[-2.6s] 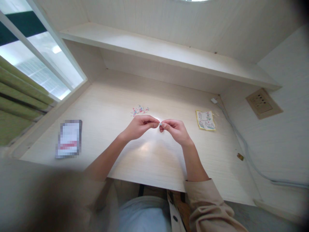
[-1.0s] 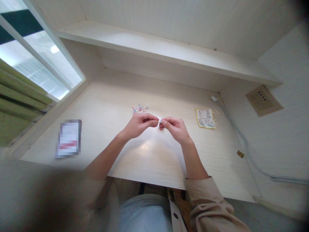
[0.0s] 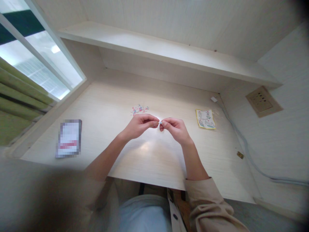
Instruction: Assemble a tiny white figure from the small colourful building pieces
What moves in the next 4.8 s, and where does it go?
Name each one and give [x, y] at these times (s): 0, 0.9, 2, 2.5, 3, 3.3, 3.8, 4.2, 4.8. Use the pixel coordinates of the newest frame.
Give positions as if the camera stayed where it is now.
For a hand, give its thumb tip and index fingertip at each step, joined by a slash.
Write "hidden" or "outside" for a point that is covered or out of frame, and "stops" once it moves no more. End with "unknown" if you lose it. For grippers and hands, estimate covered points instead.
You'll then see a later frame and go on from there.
tiny white building-block figure: [160, 122] [160, 122] [158, 123] [156, 125] [153, 124] [152, 122] [155, 122] [156, 121] [155, 119]
left hand: [158, 124]/[160, 123] [158, 124]/[160, 123] [158, 125]/[160, 124] [158, 126]/[159, 126] [154, 126]/[155, 126] [153, 124]/[152, 123] [155, 124]/[154, 124] [156, 124]/[156, 123] [154, 123]/[155, 120]

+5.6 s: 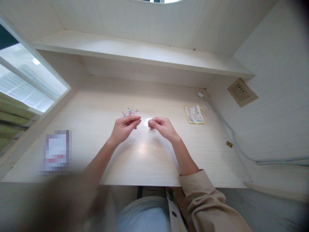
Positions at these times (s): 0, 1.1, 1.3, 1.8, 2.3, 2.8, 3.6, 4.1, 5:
tiny white building-block figure: hidden hidden hidden hidden hidden [116, 121] [139, 116] [147, 118] [146, 121]
small white building piece: hidden hidden hidden hidden hidden [118, 121] [141, 117] [150, 118] [150, 120]
left hand: [141, 122]/[141, 119] [113, 129]/[113, 128] [108, 131]/[108, 129] [105, 132]/[105, 132] [108, 128]/[110, 126] [114, 122]/[116, 121] [139, 117]/[139, 117] [148, 121]/[147, 119] [147, 124]/[147, 122]
right hand: [149, 122]/[149, 126] [140, 121]/[140, 123] [129, 119]/[131, 121] [132, 116]/[134, 119] [129, 116]/[132, 119] [119, 121]/[120, 125] [141, 120]/[139, 118] [151, 119]/[151, 117] [151, 122]/[150, 120]

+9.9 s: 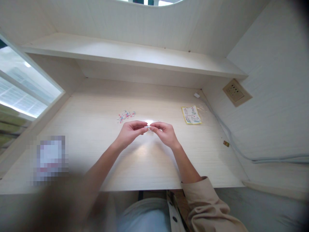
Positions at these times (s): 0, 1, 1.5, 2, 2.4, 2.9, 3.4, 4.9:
tiny white building-block figure: [149, 126] [149, 126] [127, 127] [105, 132] [107, 131] [109, 130] [118, 129] [147, 127]
small building piece: hidden hidden hidden hidden hidden [121, 121] [123, 120] [149, 127]
left hand: [149, 130]/[148, 125] [149, 129]/[148, 126] [128, 130]/[126, 127] [105, 134]/[105, 131] [108, 134]/[107, 131] [109, 133]/[109, 131] [118, 131]/[118, 129] [148, 130]/[148, 128]
right hand: [150, 128]/[149, 127] [152, 127]/[150, 126] [143, 125]/[143, 123] [128, 124]/[127, 122] [124, 122]/[123, 124] [121, 122]/[123, 123] [123, 121]/[122, 122] [151, 128]/[149, 128]

